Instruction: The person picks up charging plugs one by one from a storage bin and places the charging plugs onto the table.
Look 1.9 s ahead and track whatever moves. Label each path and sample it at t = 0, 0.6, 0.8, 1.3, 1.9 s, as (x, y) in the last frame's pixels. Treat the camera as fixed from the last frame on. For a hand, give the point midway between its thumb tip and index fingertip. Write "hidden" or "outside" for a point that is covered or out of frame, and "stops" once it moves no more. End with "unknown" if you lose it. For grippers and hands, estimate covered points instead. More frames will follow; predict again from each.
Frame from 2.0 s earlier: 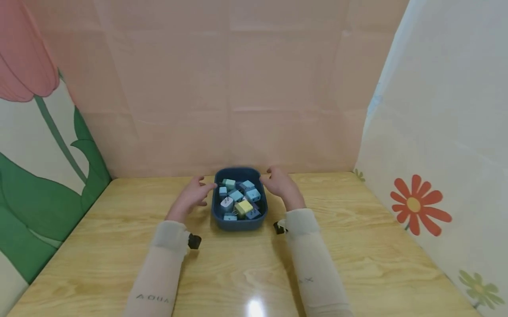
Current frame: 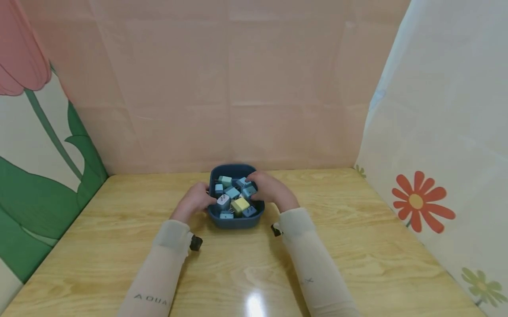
light blue charging plug: (248, 191) (247, 192) (247, 192) (247, 191) (283, 174)
right hand: (262, 188) (259, 192) (259, 192) (258, 192) (291, 172)

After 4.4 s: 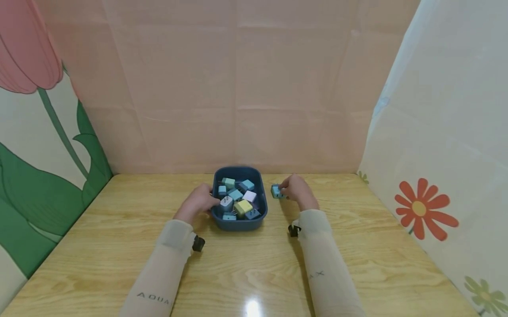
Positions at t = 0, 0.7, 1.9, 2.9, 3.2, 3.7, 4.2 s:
right hand: (293, 190) (293, 189) (261, 187) (251, 209) (251, 206) stops

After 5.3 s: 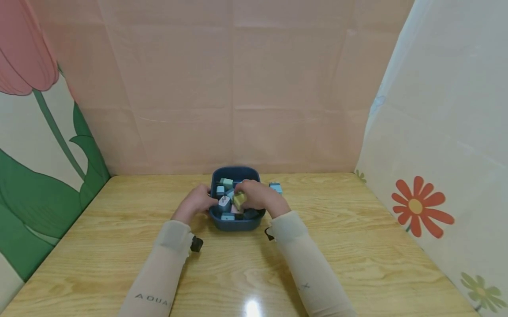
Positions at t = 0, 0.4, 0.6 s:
yellow charging plug: (240, 199) (247, 184) (257, 177)
right hand: (250, 201) (257, 185) (266, 178)

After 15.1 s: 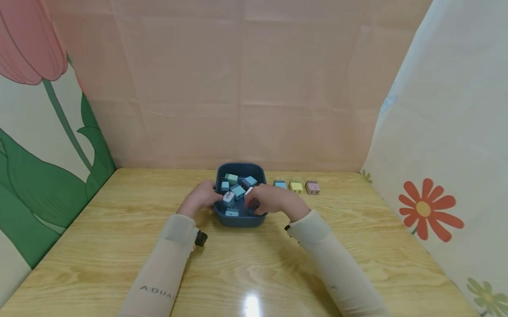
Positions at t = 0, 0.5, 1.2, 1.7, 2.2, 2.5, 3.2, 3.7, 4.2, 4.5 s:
blue charging plug: (253, 210) (252, 211) (251, 210) (250, 210) (246, 209) (245, 209) (245, 209) (245, 209) (248, 199) (265, 183)
right hand: (263, 212) (259, 208) (261, 212) (261, 208) (258, 207) (256, 209) (256, 211) (256, 211) (259, 200) (277, 183)

